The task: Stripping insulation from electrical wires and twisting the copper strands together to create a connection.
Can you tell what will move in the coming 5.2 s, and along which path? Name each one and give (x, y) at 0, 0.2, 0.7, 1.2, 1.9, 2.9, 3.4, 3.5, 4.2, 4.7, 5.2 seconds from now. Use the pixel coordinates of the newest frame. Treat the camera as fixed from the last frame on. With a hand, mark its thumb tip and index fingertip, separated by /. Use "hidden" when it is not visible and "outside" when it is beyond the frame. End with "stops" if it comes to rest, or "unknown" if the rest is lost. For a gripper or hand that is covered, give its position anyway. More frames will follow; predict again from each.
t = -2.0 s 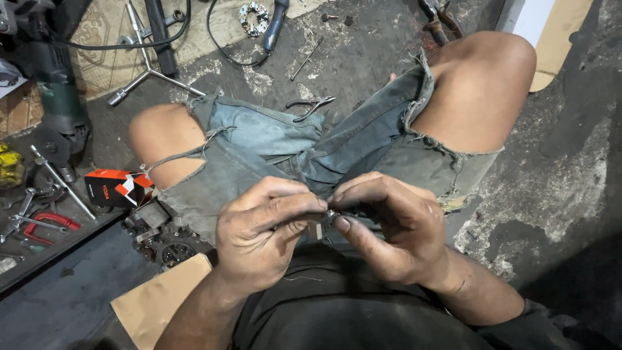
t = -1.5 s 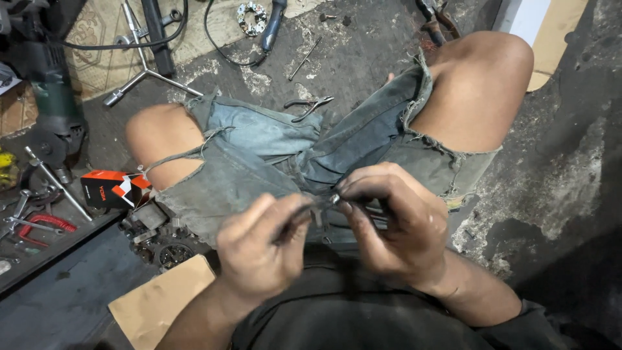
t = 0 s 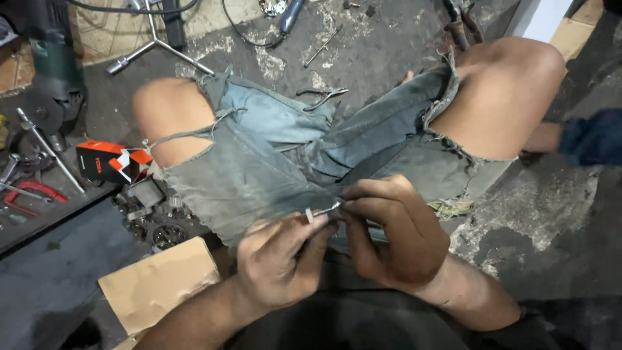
small carbon brush assembly with copper wire leads: (332, 207) (330, 204) (338, 227) (334, 214) (331, 214) (350, 206) (349, 206) (346, 214) (347, 189) (343, 203) (338, 217)
left hand: (328, 230)/(326, 216) (323, 242)/(322, 220) (321, 218)/(332, 206) (324, 218)/(332, 216) (317, 216)/(327, 215) (343, 236)/(356, 225) (330, 227)/(343, 209) (322, 223)/(340, 210) (337, 204)/(345, 185) (323, 241)/(330, 213) (327, 208)/(329, 206)
right hand: (347, 210)/(350, 205) (343, 212)/(347, 214) (357, 234)/(361, 239) (348, 210)/(343, 199) (351, 223)/(338, 207) (370, 206)/(370, 193) (361, 208)/(350, 203) (359, 213)/(352, 210) (360, 188)/(360, 178) (344, 215)/(333, 210) (353, 222)/(353, 221)

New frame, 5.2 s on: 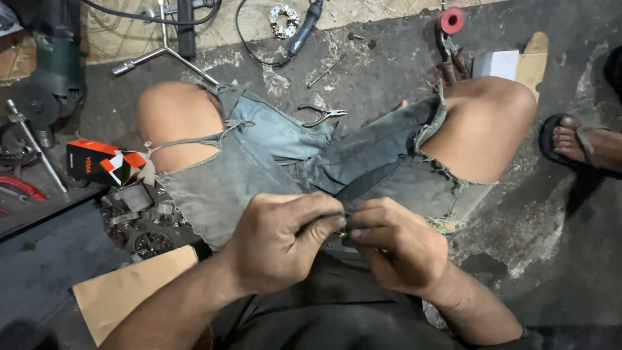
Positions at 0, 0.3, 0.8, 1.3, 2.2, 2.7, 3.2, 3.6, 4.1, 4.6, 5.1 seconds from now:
small carbon brush assembly with copper wire leads: (343, 231) (341, 221) (338, 208) (341, 212) (334, 217) (342, 200) (333, 199) (337, 197) (336, 216) (328, 213) (335, 221)
left hand: (335, 222)/(338, 220) (333, 211)/(340, 212) (332, 206)/(335, 215) (330, 209)/(337, 204) (338, 204)/(334, 201) (336, 220)/(341, 215) (326, 223)/(332, 213) (320, 240)/(333, 210) (320, 216)/(330, 206) (318, 210)/(326, 209) (327, 211)/(333, 208)
right hand: (353, 238)/(356, 236) (352, 224)/(357, 222) (347, 213)/(342, 208) (347, 221)/(355, 208) (351, 213)/(347, 210) (345, 206)/(346, 195) (347, 209)/(352, 197) (349, 209)/(376, 215) (349, 223)/(358, 231) (339, 211)/(335, 205) (349, 216)/(345, 208)

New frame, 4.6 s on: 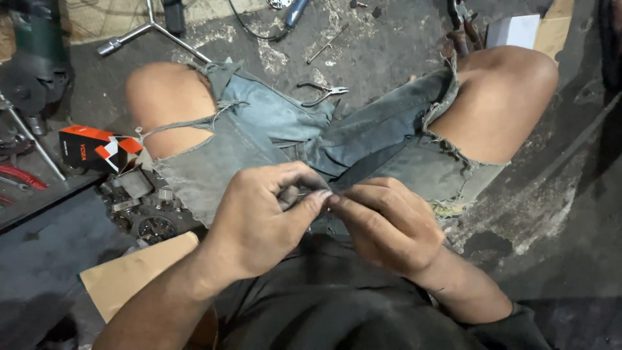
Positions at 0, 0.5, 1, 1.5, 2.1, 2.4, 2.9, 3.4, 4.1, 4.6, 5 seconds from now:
small carbon brush assembly with copper wire leads: (328, 205) (336, 213) (334, 198) (328, 223) (340, 200) (333, 219) (346, 233) (336, 235) (336, 216) (332, 236) (332, 247)
left hand: (319, 203)/(327, 201) (328, 202)/(335, 199) (323, 219)/(323, 211) (309, 232)/(320, 212) (330, 219)/(332, 205) (327, 236)/(336, 217) (333, 219)/(341, 214) (338, 222)/(336, 211) (328, 235)/(334, 222) (329, 274)/(335, 249) (322, 239)/(327, 236)
right hand: (341, 202)/(336, 198) (351, 207)/(347, 200) (350, 199)/(346, 185) (345, 237)/(335, 220) (351, 208)/(359, 193) (346, 232)/(344, 212) (361, 240)/(370, 223) (347, 237)/(356, 229) (356, 225)/(348, 210) (342, 242)/(366, 243) (348, 258)/(363, 268)

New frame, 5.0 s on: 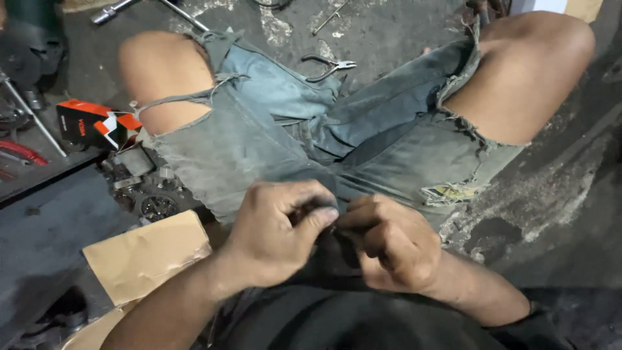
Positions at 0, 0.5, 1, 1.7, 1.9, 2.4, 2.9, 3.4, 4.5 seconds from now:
small carbon brush assembly with copper wire leads: (334, 226) (332, 212) (337, 219) (339, 200) (340, 206) (331, 218) (327, 229) (332, 225) (331, 217)
left hand: (325, 216)/(330, 214) (325, 207)/(327, 201) (333, 205)/(334, 203) (323, 212)/(326, 200) (316, 212)/(327, 193) (314, 214)/(330, 187) (318, 212)/(328, 201) (309, 219)/(329, 197) (315, 229)/(313, 227)
right hand: (352, 237)/(367, 247) (351, 215)/(341, 199) (356, 221)/(350, 213) (354, 208)/(349, 191) (351, 214)/(352, 200) (345, 228)/(341, 210) (345, 233)/(335, 218) (351, 227)/(346, 213) (345, 222)/(346, 222)

